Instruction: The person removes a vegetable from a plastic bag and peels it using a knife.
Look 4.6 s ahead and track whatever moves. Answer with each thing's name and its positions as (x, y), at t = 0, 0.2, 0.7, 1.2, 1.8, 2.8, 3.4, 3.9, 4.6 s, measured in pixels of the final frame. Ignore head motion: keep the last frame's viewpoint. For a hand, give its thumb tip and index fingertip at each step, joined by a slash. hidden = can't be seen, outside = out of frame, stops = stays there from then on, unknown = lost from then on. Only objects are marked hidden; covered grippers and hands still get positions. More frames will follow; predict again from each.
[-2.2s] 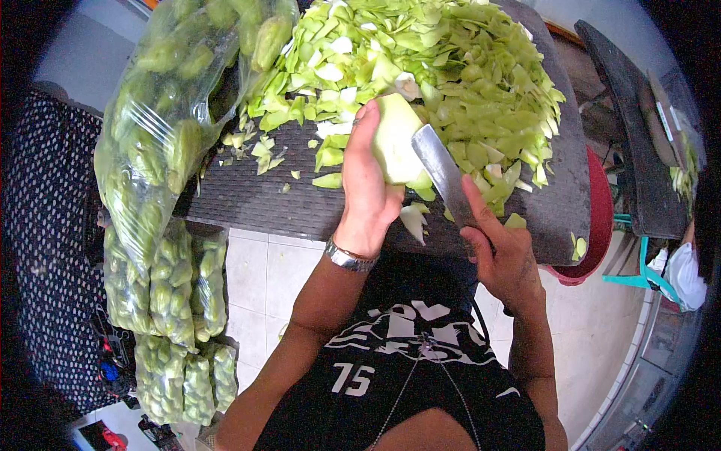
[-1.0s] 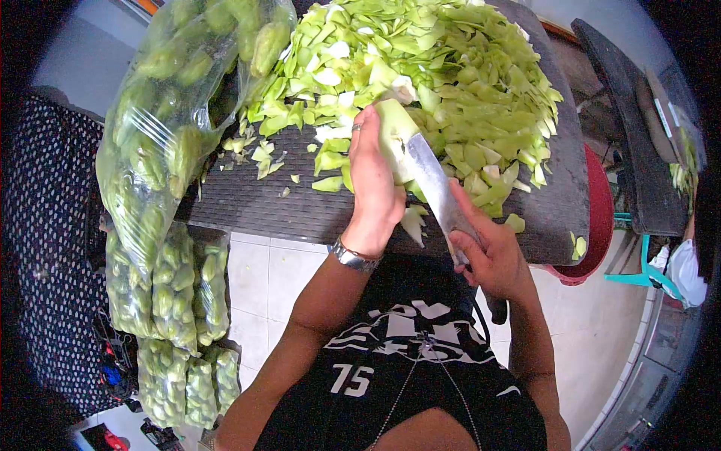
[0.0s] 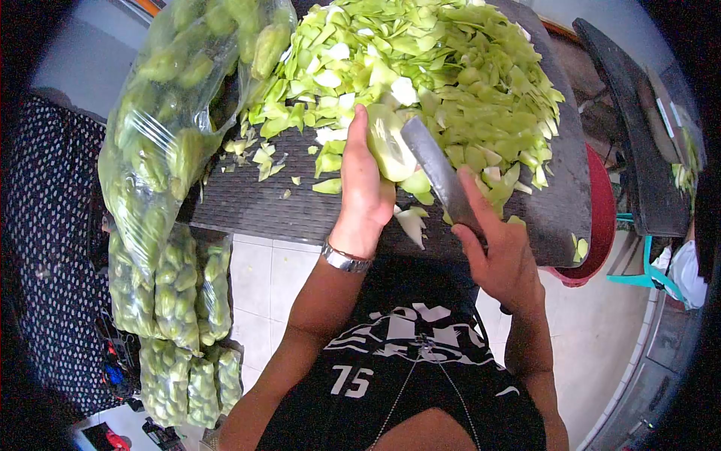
large steel knife with black handle: (448, 187) (450, 165) (477, 195) (471, 159) (510, 178) (482, 198) (479, 185) (472, 191) (483, 188)
pale peeled chayote: (390, 143) (407, 149) (460, 109) (618, 204) hidden hidden hidden hidden hidden
green chayote: hidden hidden hidden hidden hidden (226, 77) (226, 89) (247, 79) (269, 74)
left hand: (349, 107)/(388, 101) (380, 111)/(416, 119) (464, 101)/(477, 91) (589, 140)/(586, 160) (229, 79)/(226, 78) (202, 81)/(222, 60) (212, 81)/(235, 71) (247, 100)/(239, 67) (289, 92)/(241, 54)
right hand: (463, 228)/(464, 170) (464, 211)/(470, 156) (474, 214)/(486, 174) (473, 215)/(484, 183) (520, 198)/(508, 174) (498, 218)/(479, 199) (485, 203)/(466, 179) (472, 224)/(459, 198) (477, 227)/(471, 198)

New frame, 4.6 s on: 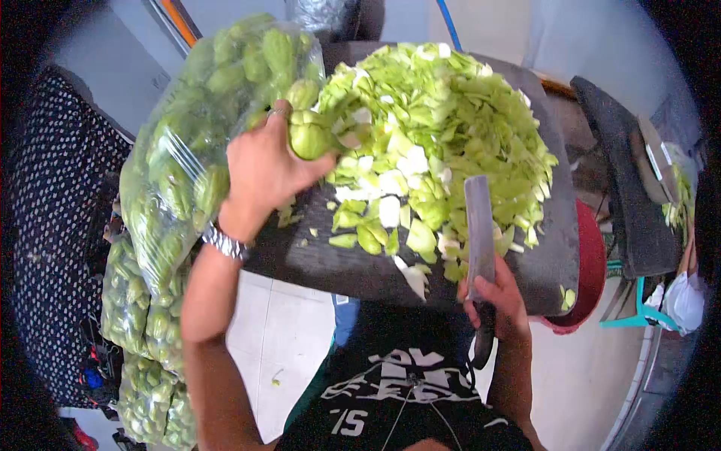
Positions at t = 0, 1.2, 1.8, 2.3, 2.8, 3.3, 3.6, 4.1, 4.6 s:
large steel knife with black handle: (481, 248) (439, 243) (481, 200) (465, 194) (465, 204) (447, 248) (441, 263) (461, 227) (460, 206)
green chayote: (309, 134) (434, 217) (416, 250) (371, 212) (403, 217) (429, 246) (431, 238) (415, 252) (403, 233)
left hand: (326, 154)/(285, 110) (443, 262)/(431, 199) (425, 286)/(420, 238) (321, 188)/(377, 175) (373, 201)/(412, 181) (419, 237)/(444, 234) (416, 221)/(434, 215) (405, 273)/(438, 236) (428, 258)/(416, 210)
right hand: (475, 282)/(470, 257) (439, 270)/(471, 238) (476, 212)/(500, 215) (473, 210)/(482, 228) (471, 227)/(475, 241) (448, 269)/(478, 250) (438, 290)/(473, 255) (458, 246)/(484, 228) (471, 223)/(494, 234)

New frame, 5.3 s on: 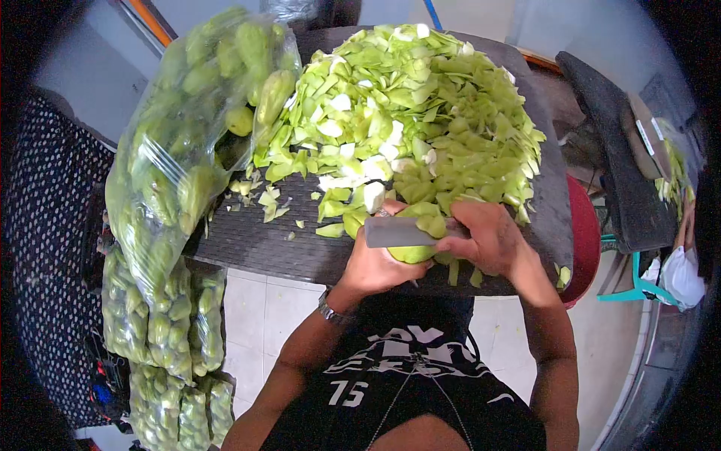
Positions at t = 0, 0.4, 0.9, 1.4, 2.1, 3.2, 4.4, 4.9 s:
large steel knife with black handle: (428, 230) (449, 189) (423, 239) (426, 231) (453, 193) (474, 176) (464, 186) (422, 244)
green chayote: (415, 235) (387, 221) (413, 216) (416, 215) (385, 228) (422, 233) (410, 231) (414, 234)
left hand: (422, 262)/(416, 214) (390, 241)/(383, 193) (424, 250)/(405, 176) (436, 251)/(403, 190) (405, 226)/(402, 204) (408, 226)/(421, 200) (390, 213)/(424, 216) (379, 215)/(411, 206)
right hand: (435, 249)/(460, 224) (463, 203)/(483, 221) (429, 259)/(464, 237) (429, 251)/(458, 224) (468, 209)/(489, 225) (445, 201)/(456, 213) (473, 204)/(490, 181) (427, 263)/(454, 188)

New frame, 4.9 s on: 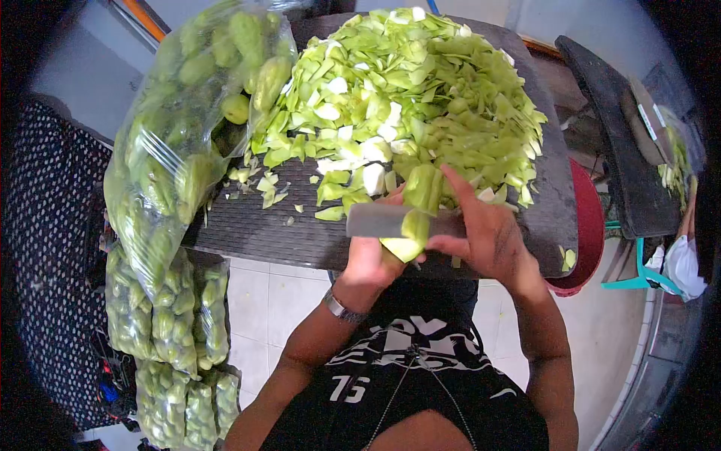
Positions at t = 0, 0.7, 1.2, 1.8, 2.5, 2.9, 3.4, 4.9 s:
large steel knife with black handle: (422, 223) (446, 195) (451, 179) (403, 229) (411, 214) (412, 210) (425, 183) (395, 227)
green chayote: (415, 214) (397, 231) (383, 196) (396, 187) (409, 186) (409, 208) (401, 222) (397, 198)
left hand: (378, 194)/(411, 186) (375, 208)/(415, 207) (358, 178)/(387, 176) (367, 178)/(402, 169) (379, 178)/(406, 168) (386, 196)/(404, 182) (385, 202)/(413, 195) (365, 171)/(407, 174)
right hand: (429, 243)/(454, 165) (467, 206)/(486, 186) (464, 198)/(491, 206) (402, 257)/(435, 219) (416, 234)/(443, 174) (419, 232)/(443, 160) (442, 214)/(446, 162) (401, 260)/(428, 207)

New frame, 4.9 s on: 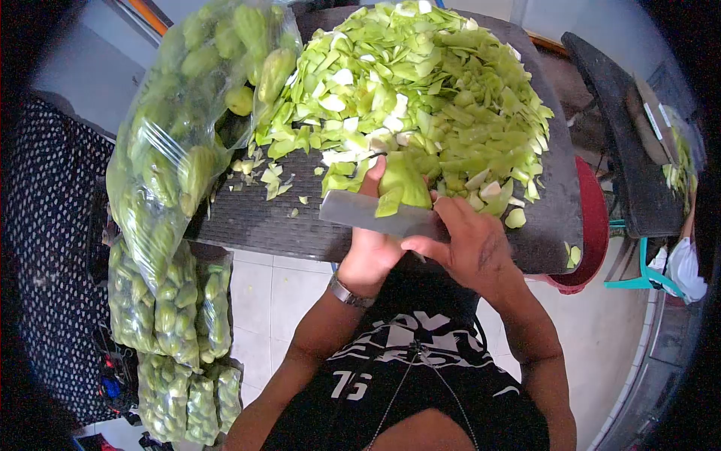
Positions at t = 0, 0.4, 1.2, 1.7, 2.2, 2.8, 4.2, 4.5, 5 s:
large steel knife with black handle: (401, 219) (399, 220) (459, 153) (412, 220) (425, 196) (440, 186) (421, 204) (405, 228) (461, 169)
green chayote: (403, 189) (405, 190) (410, 188) (411, 183) (416, 176) (415, 186) (397, 184) (402, 182) (394, 187)
left hand: (371, 162)/(413, 165) (373, 160)/(413, 169) (386, 157)/(418, 161) (380, 158)/(416, 156) (383, 149)/(421, 154) (381, 163)/(415, 159) (372, 164)/(403, 164) (378, 161)/(412, 163) (367, 163)/(396, 159)
right hand: (407, 252)/(435, 199) (407, 255)/(437, 198) (468, 174)/(484, 190) (423, 243)/(448, 207) (437, 221)/(465, 208) (450, 201)/(477, 187) (433, 227)/(454, 216) (412, 257)/(443, 213) (468, 187)/(493, 198)

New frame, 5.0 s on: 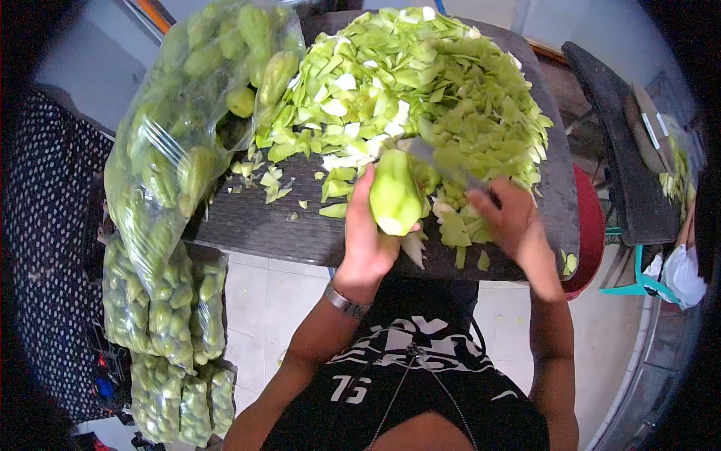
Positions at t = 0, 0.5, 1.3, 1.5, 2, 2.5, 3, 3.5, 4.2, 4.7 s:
large steel knife with black handle: (462, 177) (420, 223) (420, 202) (440, 185) (430, 194) (408, 226) (478, 167) (405, 230) (416, 220) (480, 186)
green chayote: (395, 194) (405, 187) (407, 195) (401, 201) (408, 207) (408, 189) (398, 213) (404, 193) (409, 208) (398, 205)
left hand: (369, 169)/(398, 166) (376, 173)/(403, 164) (376, 179)/(397, 171) (380, 176)/(402, 171) (378, 186)/(403, 179) (384, 180)/(407, 168) (373, 184)/(411, 187) (378, 170)/(414, 176) (386, 180)/(423, 185) (373, 174)/(402, 178)
right hand: (468, 195)/(492, 206) (422, 251)/(456, 220) (433, 222)/(456, 224) (449, 210)/(469, 217) (441, 215)/(471, 206) (419, 245)/(451, 229) (483, 183)/(499, 196) (413, 258)/(442, 223) (430, 239)/(458, 221) (492, 164)/(473, 217)

